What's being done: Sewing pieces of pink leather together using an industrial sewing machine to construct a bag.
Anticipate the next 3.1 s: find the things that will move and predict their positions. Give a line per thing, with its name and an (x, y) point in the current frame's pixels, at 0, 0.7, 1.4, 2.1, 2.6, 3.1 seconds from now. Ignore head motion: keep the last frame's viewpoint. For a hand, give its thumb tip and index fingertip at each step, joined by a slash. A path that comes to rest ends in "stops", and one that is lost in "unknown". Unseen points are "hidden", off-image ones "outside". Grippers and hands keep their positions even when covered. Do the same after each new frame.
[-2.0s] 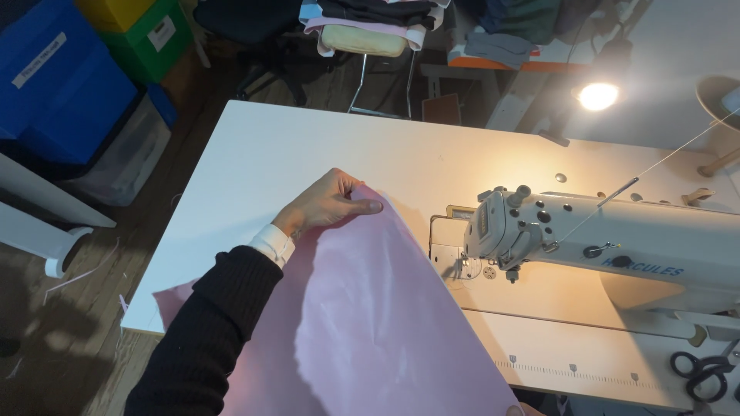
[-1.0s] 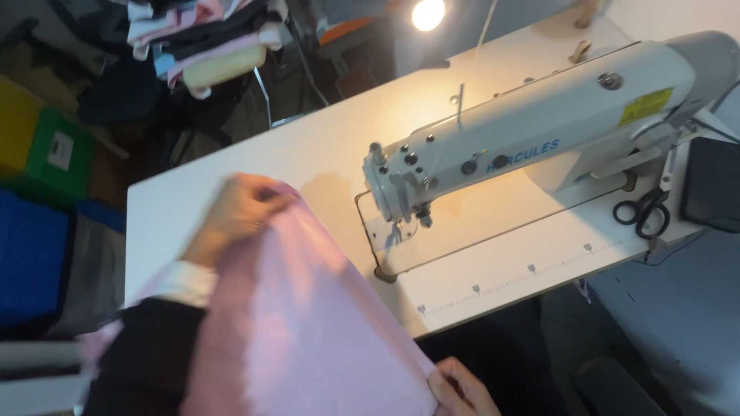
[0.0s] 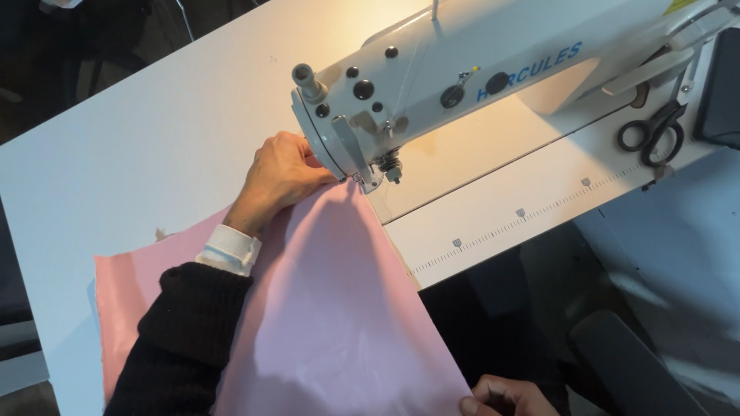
left hand: (345, 175)/(323, 172) (340, 183)/(326, 172) (335, 180)/(316, 159) (329, 179)/(331, 171) (323, 184)/(320, 175) (352, 182)/(352, 167)
right hand: (464, 397)/(478, 412) (464, 402)/outside (471, 400)/(477, 411) (473, 393)/(479, 409) (475, 401)/(480, 415) (475, 412)/outside

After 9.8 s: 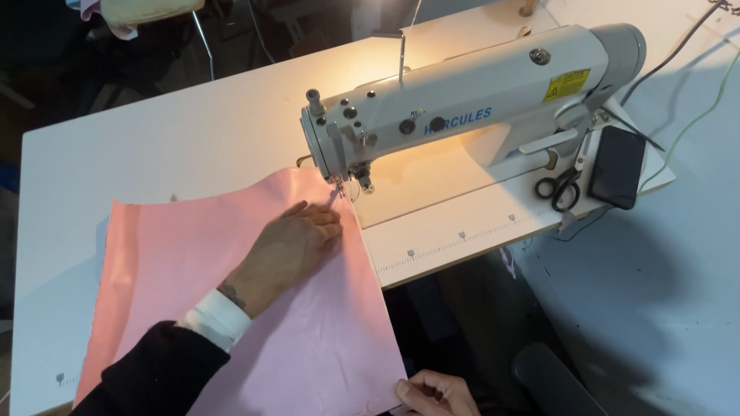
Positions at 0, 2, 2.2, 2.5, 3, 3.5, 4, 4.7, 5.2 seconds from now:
pink leather bag panels: (243, 324) hidden (195, 309) (208, 307) (229, 318) (230, 318) (231, 330) (233, 331) (220, 322)
right hand: (402, 387)/(405, 399) (325, 236)/(308, 229) (341, 237)/(347, 236) (336, 233)/(349, 236) (342, 230)/(355, 244) (351, 225)/(359, 244) (357, 264)/(377, 289) (378, 328)/(371, 353) (369, 330)/(367, 357)

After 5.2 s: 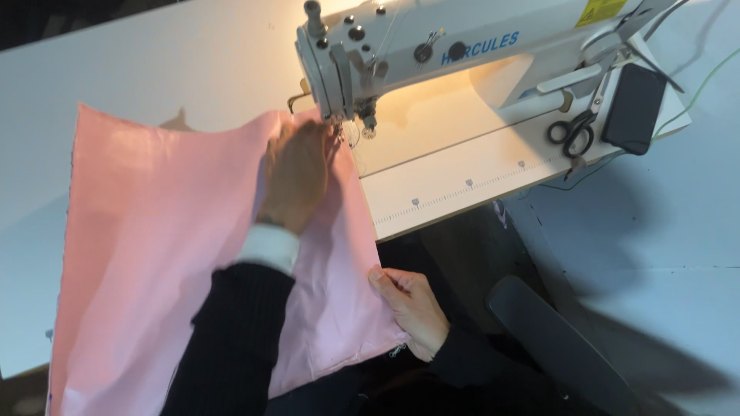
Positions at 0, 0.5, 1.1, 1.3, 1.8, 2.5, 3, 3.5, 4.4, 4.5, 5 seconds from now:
pink leather bag panels: (214, 266) (215, 261) (210, 248) (209, 248) (198, 251) (210, 255) (226, 248) (245, 225) (239, 221) (239, 217) (236, 205)
left hand: (331, 139)/(327, 133) (328, 111)/(322, 103) (334, 106)/(320, 103) (328, 105)/(306, 110) (320, 130)/(305, 117) (320, 123)/(310, 113) (330, 115)/(307, 110) (323, 104)/(306, 109) (319, 94)/(301, 96) (320, 93)/(300, 93) (323, 71)/(304, 79)
right hand: (374, 273)/(372, 300) (365, 271)/(369, 301) (361, 271)/(357, 295) (364, 269)/(361, 294) (360, 273)/(359, 297) (368, 262)/(364, 288) (376, 250)/(379, 282) (380, 247)/(387, 277) (377, 239)/(378, 267) (380, 236)/(380, 262) (374, 226)/(370, 250)

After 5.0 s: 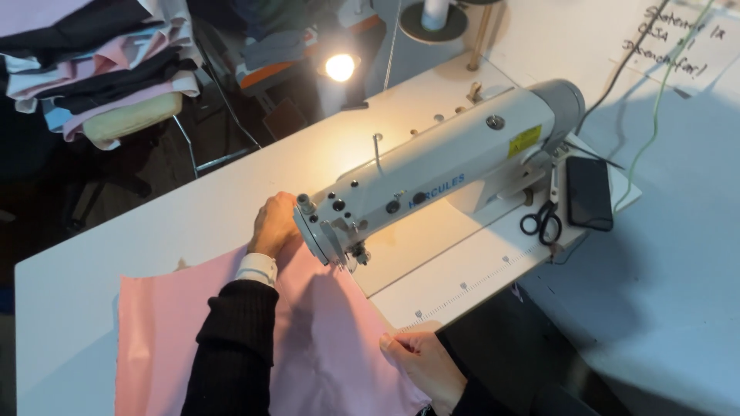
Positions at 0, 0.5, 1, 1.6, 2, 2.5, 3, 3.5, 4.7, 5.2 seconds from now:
pink leather bag panels: (254, 349) (253, 357) (252, 342) (242, 336) (239, 353) (231, 346) (221, 330) (218, 394) (215, 379) (223, 381)
left hand: (313, 211)/(299, 218) (304, 221)/(297, 220) (310, 208)/(300, 214) (306, 205)/(296, 202) (287, 216)/(279, 203) (298, 219)/(289, 215) (293, 290)/(286, 279) (400, 395)/(373, 374) (399, 375)/(387, 357) (392, 377)/(377, 357)
right hand: (383, 340)/(385, 364) (387, 334)/(392, 359) (381, 328)/(390, 355) (372, 314)/(382, 336) (371, 340)/(360, 331) (380, 332)/(366, 318) (374, 335)/(363, 339) (420, 352)/(411, 347) (395, 342)/(375, 339) (365, 280)/(352, 271)

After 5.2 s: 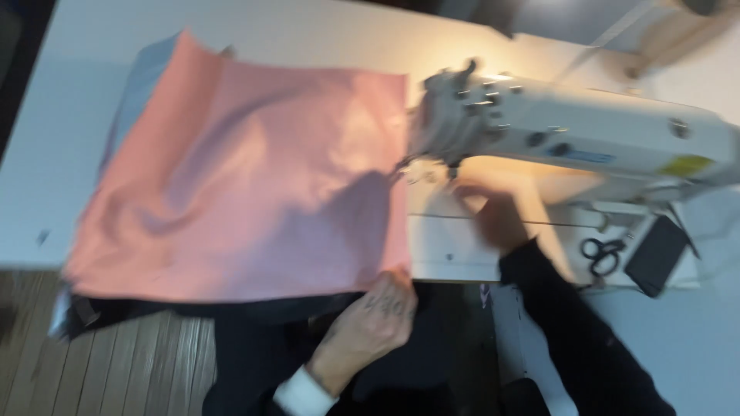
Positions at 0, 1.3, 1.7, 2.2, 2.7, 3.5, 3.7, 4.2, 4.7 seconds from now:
pink leather bag panels: (249, 185) (272, 178) (282, 177) (259, 170) (288, 138) (311, 113) (311, 101) (326, 90) (322, 93)
left hand: (395, 298)/(395, 272) (419, 301)/(422, 269) (416, 311)/(421, 276) unknown
right hand: (432, 202)/(428, 185) (411, 82)/(418, 73) (407, 79)/(414, 73) (405, 79)/(413, 72) (407, 74)/(415, 66) (411, 57)/(421, 53) (413, 48)/(424, 43) (412, 40)/(425, 24) (462, 173)/(460, 163)

